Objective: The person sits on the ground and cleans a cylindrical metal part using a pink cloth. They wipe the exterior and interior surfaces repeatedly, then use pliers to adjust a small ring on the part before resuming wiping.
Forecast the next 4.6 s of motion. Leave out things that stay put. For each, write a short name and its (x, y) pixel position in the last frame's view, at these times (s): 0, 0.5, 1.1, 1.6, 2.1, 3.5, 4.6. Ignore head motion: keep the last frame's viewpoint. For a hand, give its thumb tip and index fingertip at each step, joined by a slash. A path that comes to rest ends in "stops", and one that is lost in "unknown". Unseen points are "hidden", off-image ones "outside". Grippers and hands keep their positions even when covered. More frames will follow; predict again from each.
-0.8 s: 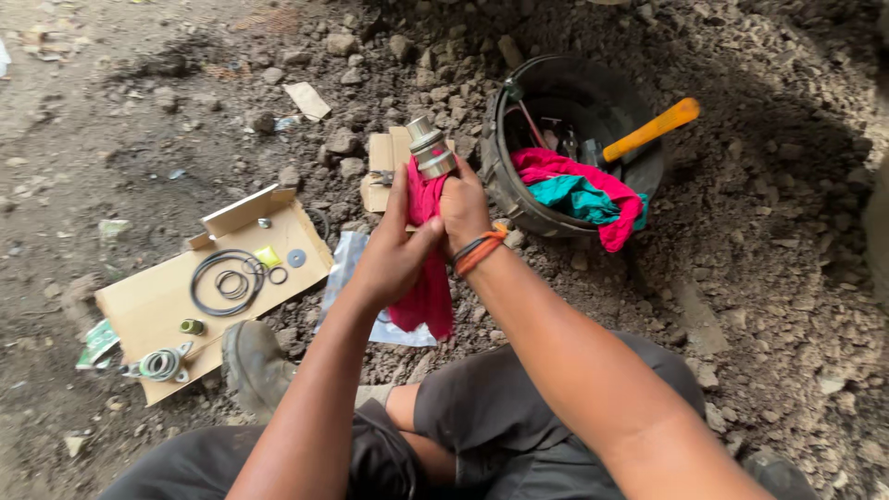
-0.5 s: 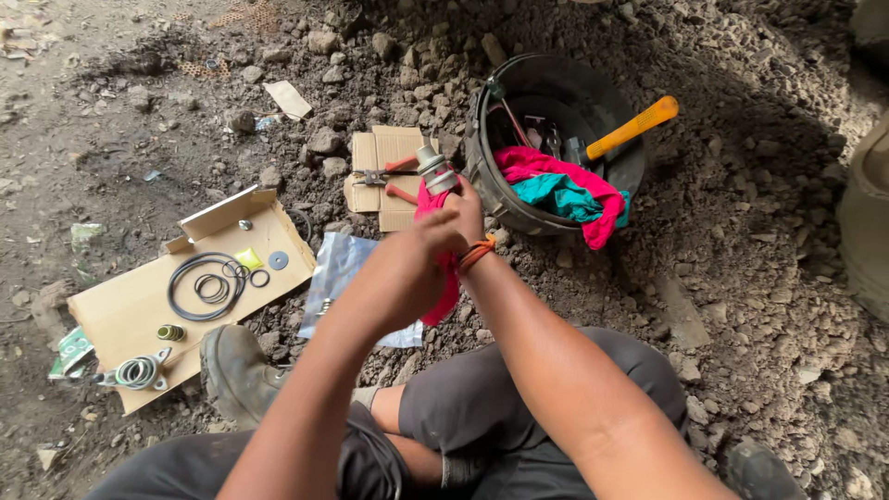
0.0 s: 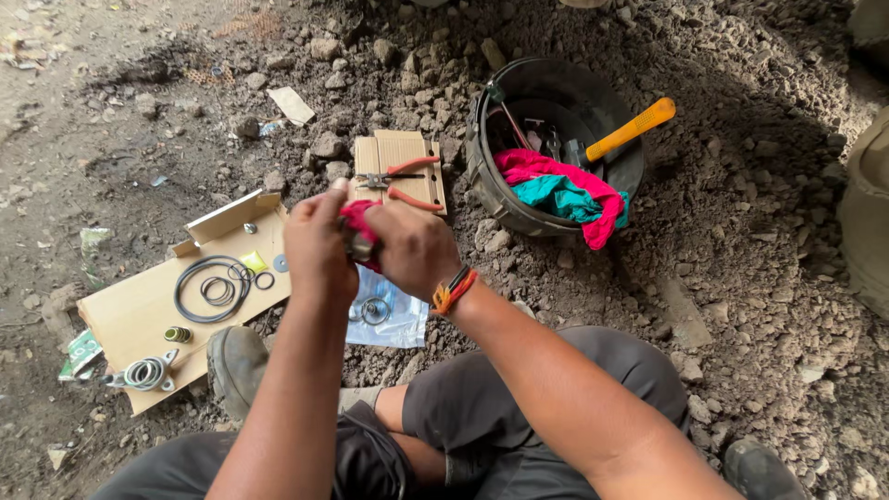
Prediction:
cylindrical metal part: (356, 240) (364, 233) (336, 244) (344, 242) (351, 245) (328, 240) (376, 203)
pink cloth: (361, 222) (379, 227) (391, 237) (376, 247) (358, 282) (362, 243) (379, 244)
left hand: (336, 190)/(338, 194) (346, 200)/(346, 183) (311, 212)/(328, 214) (304, 216)/(322, 222) (328, 198)/(335, 221) (284, 207)/(302, 217) (364, 187)/(359, 178)
right hand: (382, 224)/(370, 215) (382, 228)/(367, 206) (401, 202)/(375, 200) (381, 226)/(362, 216) (367, 279)/(356, 280) (375, 239)/(359, 234) (375, 231)/(364, 228)

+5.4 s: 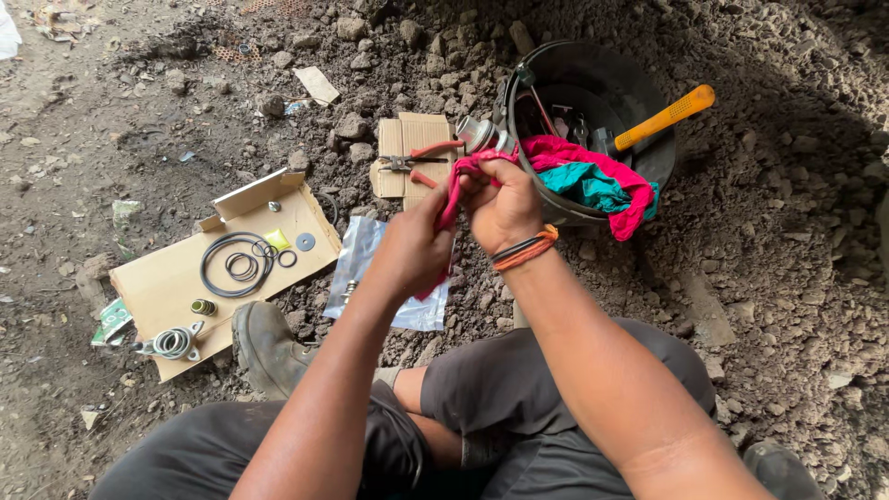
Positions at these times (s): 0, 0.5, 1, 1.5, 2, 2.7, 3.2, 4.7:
cylindrical metal part: (483, 137) (456, 139) (407, 177) (440, 168) (396, 180) (385, 204) (389, 200) (366, 189)
pink cloth: (456, 192) (406, 171) (396, 201) (431, 174) (398, 202) (376, 229) (385, 225) (390, 207)
left hand: (450, 223)/(454, 181) (359, 149)/(364, 162) (336, 157)/(376, 160) (452, 178)/(407, 155) (372, 157)/(405, 167) (380, 170)/(394, 181) (386, 168)/(389, 179) (342, 158)/(367, 181)
right hand: (488, 158)/(481, 155) (474, 150)/(445, 146) (410, 205)/(393, 182) (427, 194)/(421, 187) (408, 217)/(385, 199) (380, 284)/(379, 248) (395, 263)/(401, 238) (403, 224)/(398, 203)

